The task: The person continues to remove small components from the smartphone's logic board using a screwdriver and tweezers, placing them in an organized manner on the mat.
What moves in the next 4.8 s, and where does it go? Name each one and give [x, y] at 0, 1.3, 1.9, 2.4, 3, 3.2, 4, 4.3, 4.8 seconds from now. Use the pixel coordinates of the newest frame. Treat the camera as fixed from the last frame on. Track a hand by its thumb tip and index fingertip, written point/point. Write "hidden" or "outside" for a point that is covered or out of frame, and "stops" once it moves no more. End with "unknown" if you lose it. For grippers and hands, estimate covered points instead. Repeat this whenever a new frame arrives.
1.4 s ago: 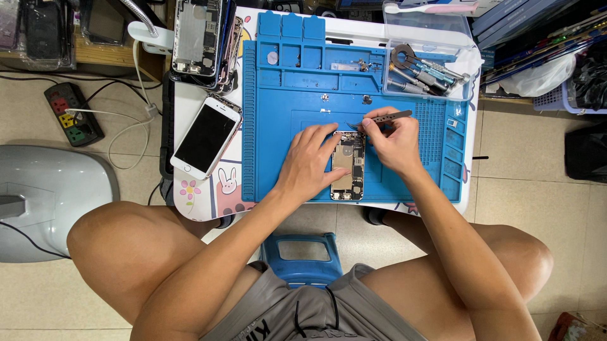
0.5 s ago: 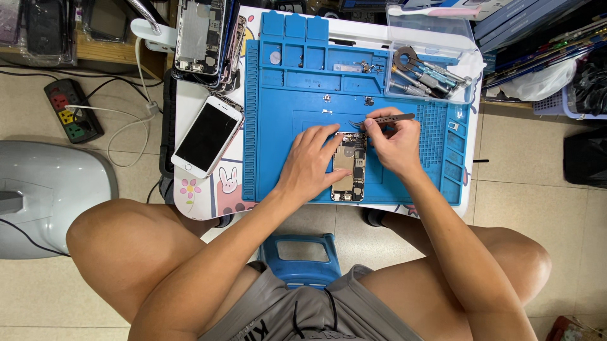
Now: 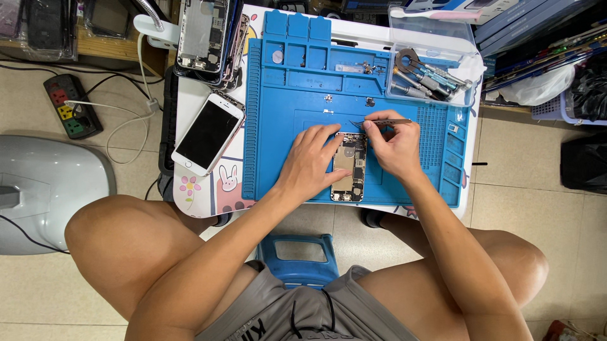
curved metal tweezers: [384, 122] [423, 118] [420, 114] [384, 120] stops
left hand: [348, 172]/[342, 137] [278, 80]/[273, 78] [284, 80]/[275, 83] [316, 128]/[309, 132] [336, 152]/[331, 136] stops
right hand: [369, 122]/[366, 120] [395, 119]/[395, 118] [396, 117]/[396, 109] [366, 127]/[365, 122] stops

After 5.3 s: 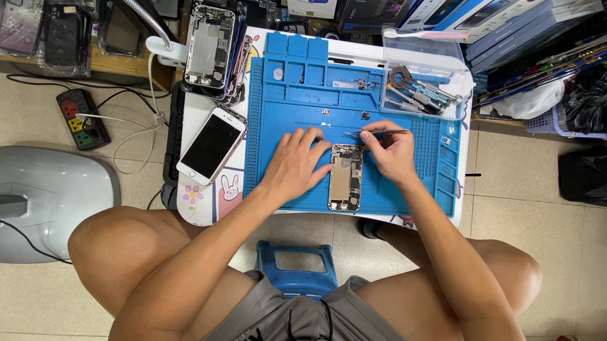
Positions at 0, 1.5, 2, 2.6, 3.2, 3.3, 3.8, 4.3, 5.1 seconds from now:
left hand: [331, 165]/[327, 146] [344, 166]/[336, 139] stops

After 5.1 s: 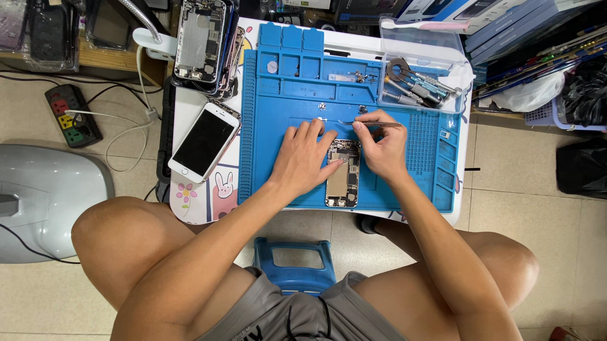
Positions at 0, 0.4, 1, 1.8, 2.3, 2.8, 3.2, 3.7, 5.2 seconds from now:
curved metal tweezers: [374, 123] [354, 115] [354, 114] [354, 116] [354, 116] [357, 116] [381, 126] [387, 148] [387, 148]
teal-handled precision screwdriver: [427, 86] [427, 86] [427, 86] [427, 86] [427, 86] [427, 86] [427, 86] [427, 86] [435, 76]
right hand: [356, 120]/[355, 120] [341, 110]/[341, 109] [341, 110]/[341, 109] [342, 109]/[340, 108] [341, 110]/[340, 109] [344, 108]/[343, 107] [365, 126]/[370, 111] [382, 161]/[384, 141] [443, 92]/[444, 86]

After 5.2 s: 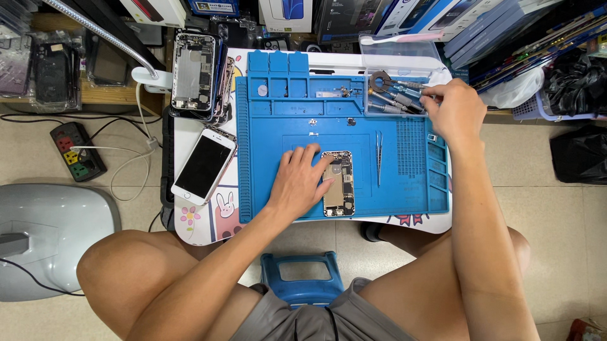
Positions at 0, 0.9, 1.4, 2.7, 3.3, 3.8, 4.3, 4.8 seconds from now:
teal-handled precision screwdriver: [417, 86] [382, 154] [363, 145] [345, 149] [342, 142] stops
right hand: [427, 100]/[427, 94] [378, 155]/[378, 151] [358, 143]/[359, 144] [334, 150]/[340, 147] [340, 136]/[346, 139] [346, 138]/[340, 126] [346, 140]/[342, 132] [341, 138]/[337, 125]

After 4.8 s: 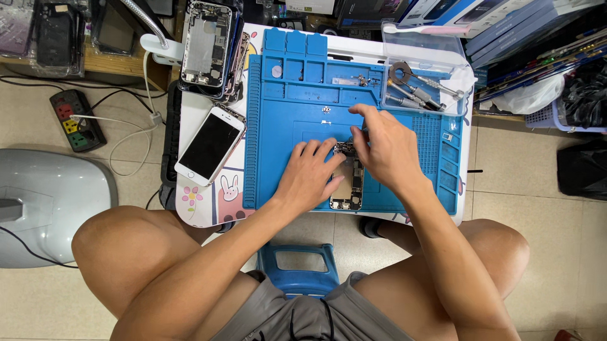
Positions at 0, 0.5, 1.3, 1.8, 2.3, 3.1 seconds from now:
teal-handled precision screwdriver: [360, 134] [358, 137] [354, 137] [353, 139] stops
right hand: [356, 127]/[354, 113] [354, 133]/[349, 117] [354, 132]/[352, 123] [355, 134]/[352, 125] [354, 139]/[351, 130] [352, 138]/[352, 137]

